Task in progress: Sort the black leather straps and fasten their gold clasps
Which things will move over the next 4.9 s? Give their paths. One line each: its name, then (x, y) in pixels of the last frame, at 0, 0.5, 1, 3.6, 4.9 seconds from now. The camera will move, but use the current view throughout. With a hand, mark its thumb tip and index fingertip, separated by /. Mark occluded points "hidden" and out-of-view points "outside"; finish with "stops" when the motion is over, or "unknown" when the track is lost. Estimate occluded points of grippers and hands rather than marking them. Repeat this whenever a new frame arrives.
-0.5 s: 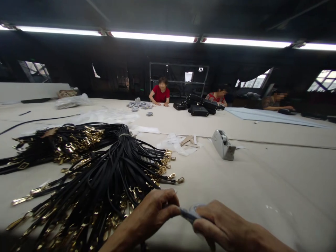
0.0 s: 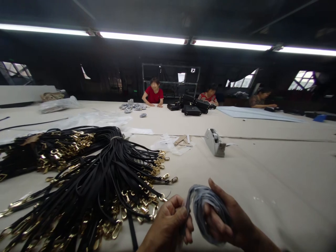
coiled strap in translucent sleeve: (207, 212) (208, 206) (206, 207) (186, 167) (185, 167)
small paper strip: hidden hidden hidden (196, 141) (181, 169)
left hand: (187, 206)/(186, 212) (201, 214)/(198, 210) (203, 218)/(208, 208) (181, 173)/(180, 175) (181, 173)/(182, 173)
right hand: (206, 181)/(205, 218) (208, 177)/(207, 199) (202, 179)/(195, 189) (193, 141)/(195, 146) (183, 171)/(181, 173)

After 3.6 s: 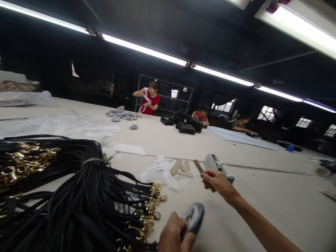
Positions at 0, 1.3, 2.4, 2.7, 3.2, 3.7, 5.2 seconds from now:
coiled strap in translucent sleeve: (194, 219) (195, 222) (190, 223) (190, 224) (191, 236) outside (188, 220)
small paper strip: (203, 174) (189, 225) hidden hidden hidden (192, 238) (179, 216)
left hand: (187, 231)/(186, 236) (190, 237)/(190, 233) outside/(193, 246) (181, 251)/(189, 235) (196, 242)/(195, 241) (193, 237)/(188, 234) (181, 216)/(176, 217)
right hand: (200, 174)/(201, 180) (195, 235)/(188, 232) (200, 249)/(197, 241) (201, 244)/(195, 247) (202, 233)/(201, 242) (198, 247)/(191, 241) (233, 186)/(232, 192)

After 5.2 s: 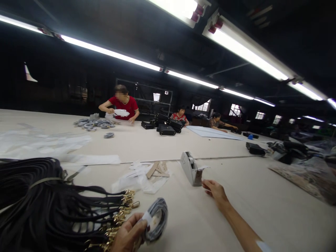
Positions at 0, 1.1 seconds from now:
coiled strap in translucent sleeve: (156, 220) (151, 212)
right hand: (202, 178)/(202, 183) (148, 224)/(150, 234)

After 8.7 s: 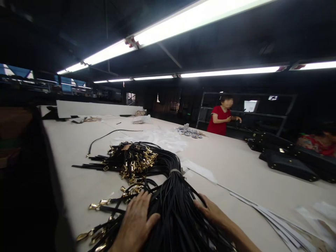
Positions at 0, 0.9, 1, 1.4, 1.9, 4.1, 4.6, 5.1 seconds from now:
long banded bundle of black straps with gold clasps: (176, 193) (209, 199) (207, 194) (207, 190) stops
black strap bundle with gold clasps and tan tie: (131, 158) (131, 158) (131, 158) (131, 158) (131, 158) (136, 165) (131, 178) (136, 243)
loose bunch of black straps with gold clasps: (123, 220) (185, 222) (178, 211) (175, 210) (176, 213) hidden hidden hidden
left hand: (160, 217)/(156, 201) (228, 233)/(232, 230) (198, 205)/(202, 205) (172, 192)/(174, 193) (173, 194)/(176, 200) (139, 149)/(137, 148) (133, 167)/(130, 173) (136, 232)/outside
right hand: (194, 200)/(195, 194) (238, 203)/(235, 197) (226, 200)/(221, 193) (179, 202)/(175, 192) (179, 197)/(176, 195) unknown

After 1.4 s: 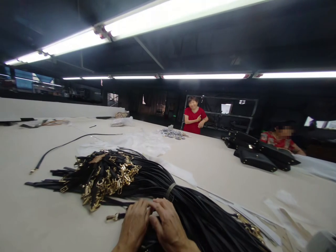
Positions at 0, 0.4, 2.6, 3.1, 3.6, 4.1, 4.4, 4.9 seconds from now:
black strap bundle with gold clasps and tan tie: (102, 174) (102, 174) (104, 178) (88, 201) outside outside outside outside
left hand: (148, 207)/(150, 208) (149, 210)/(152, 216) (110, 158)/(107, 156) (95, 184)/(91, 191) outside outside outside outside
right hand: (153, 220)/(150, 207) (154, 213)/(151, 210) unknown

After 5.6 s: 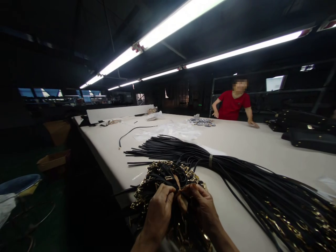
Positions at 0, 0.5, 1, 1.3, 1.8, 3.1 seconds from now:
left hand: (172, 192)/(177, 195) (172, 190)/(176, 193) (168, 186)/(171, 188) (172, 187)/(173, 189) (165, 167)/(168, 168) (172, 186)/(177, 184)
right hand: (191, 186)/(186, 189) (183, 194)/(182, 190) (181, 195)/(180, 191) (182, 194)/(180, 191) (182, 194)/(180, 195) (178, 172)/(180, 178)

